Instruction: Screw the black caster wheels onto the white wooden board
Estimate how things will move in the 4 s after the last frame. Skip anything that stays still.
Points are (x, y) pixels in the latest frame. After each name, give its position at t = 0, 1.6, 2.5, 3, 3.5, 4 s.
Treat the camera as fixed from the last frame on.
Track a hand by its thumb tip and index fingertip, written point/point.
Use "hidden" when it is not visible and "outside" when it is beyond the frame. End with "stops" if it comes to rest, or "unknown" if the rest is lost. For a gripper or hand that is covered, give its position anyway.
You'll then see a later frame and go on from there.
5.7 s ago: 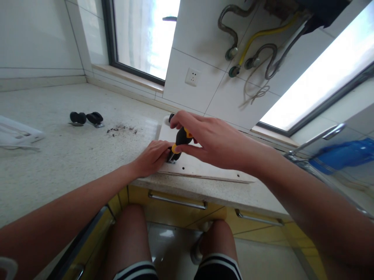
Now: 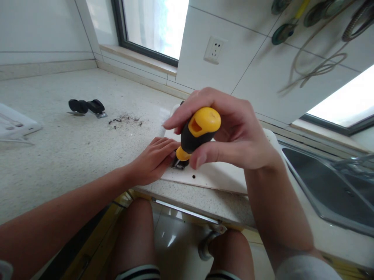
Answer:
yellow and black screwdriver: (195, 135) (206, 140) (204, 139) (206, 141) (202, 131) (198, 137)
right hand: (192, 165)/(173, 124) (201, 184)/(192, 151) (198, 172)/(191, 138) (216, 169)/(187, 142) (207, 165)/(202, 116) (190, 173)/(191, 126)

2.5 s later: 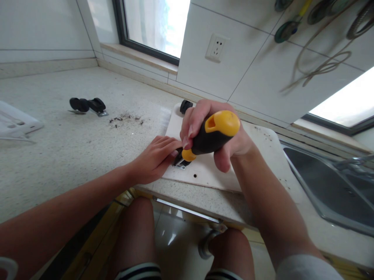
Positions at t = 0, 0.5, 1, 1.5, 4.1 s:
yellow and black screwdriver: (206, 138) (209, 140) (204, 129) (201, 135) hidden
right hand: (201, 171)/(194, 136) (219, 167)/(190, 140) (209, 164)/(204, 114) (192, 172)/(195, 124) unknown

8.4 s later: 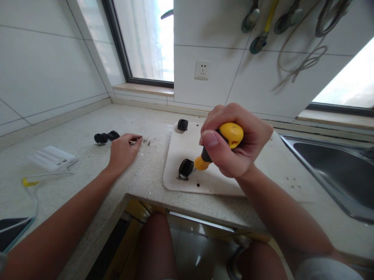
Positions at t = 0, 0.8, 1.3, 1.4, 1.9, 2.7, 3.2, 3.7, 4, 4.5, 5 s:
yellow and black screwdriver: (210, 151) (240, 114) (239, 116) (241, 116) (242, 120) (228, 127) (180, 140) (176, 140) (175, 140) (170, 144) (173, 143)
small dark screw: (140, 139) (163, 136) (169, 143) (169, 142) (170, 141) (173, 163) (152, 174) hidden hidden hidden hidden
left hand: (141, 138)/(143, 139) (163, 138)/(156, 132) (171, 147)/(161, 140) (172, 148)/(160, 140) (174, 146)/(160, 141) (195, 178)/(187, 153) (196, 181)/(185, 152) (197, 183)/(187, 153) (197, 182)/(187, 153) (197, 182)/(187, 156) (197, 182)/(187, 158)
right hand: (192, 144)/(210, 146) (282, 68)/(261, 93) (294, 71)/(264, 94) (292, 72)/(268, 98) (284, 79)/(268, 100) (269, 81)/(251, 102) (187, 112)/(174, 113) (170, 119)/(170, 115) (170, 118)/(170, 113) (170, 125)/(162, 124) (174, 125)/(169, 123)

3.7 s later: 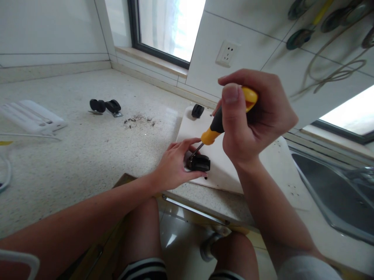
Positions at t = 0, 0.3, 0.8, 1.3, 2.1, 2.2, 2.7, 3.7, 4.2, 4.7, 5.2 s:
yellow and black screwdriver: (219, 123) (218, 123) (211, 126) (211, 126) (213, 124) (207, 125) (206, 133) (219, 126) (215, 127) (221, 121) (221, 124)
left hand: (205, 175)/(201, 142) (205, 175)/(201, 142) (204, 174)/(200, 145) (205, 174)/(200, 147) (204, 174)/(201, 148) (204, 174)/(201, 149) (206, 178)/(201, 152) (208, 180)/(200, 152) (207, 180)/(201, 149) stops
right hand: (227, 91)/(219, 87) (229, 89)/(221, 84) (222, 100)/(209, 96) (227, 102)/(211, 99) (239, 105)/(216, 94) (230, 113)/(205, 99) (204, 117)/(197, 111) (244, 126)/(218, 89) (215, 95)/(225, 62) (242, 119)/(233, 89) (237, 118)/(233, 93)

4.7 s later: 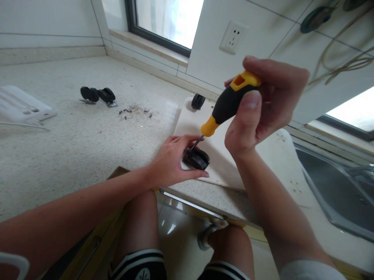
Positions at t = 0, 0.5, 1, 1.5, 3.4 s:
yellow and black screwdriver: (225, 107) (224, 110) (224, 105) (224, 112) outside
left hand: (208, 175)/(203, 140) (207, 175)/(202, 141) (209, 175)/(202, 145) (208, 175)/(200, 147) (207, 172)/(202, 151)
right hand: (251, 103)/(242, 64) (245, 101)/(242, 69) (259, 94)/(249, 61) (243, 102)/(244, 73) (341, 117)/(304, 109)

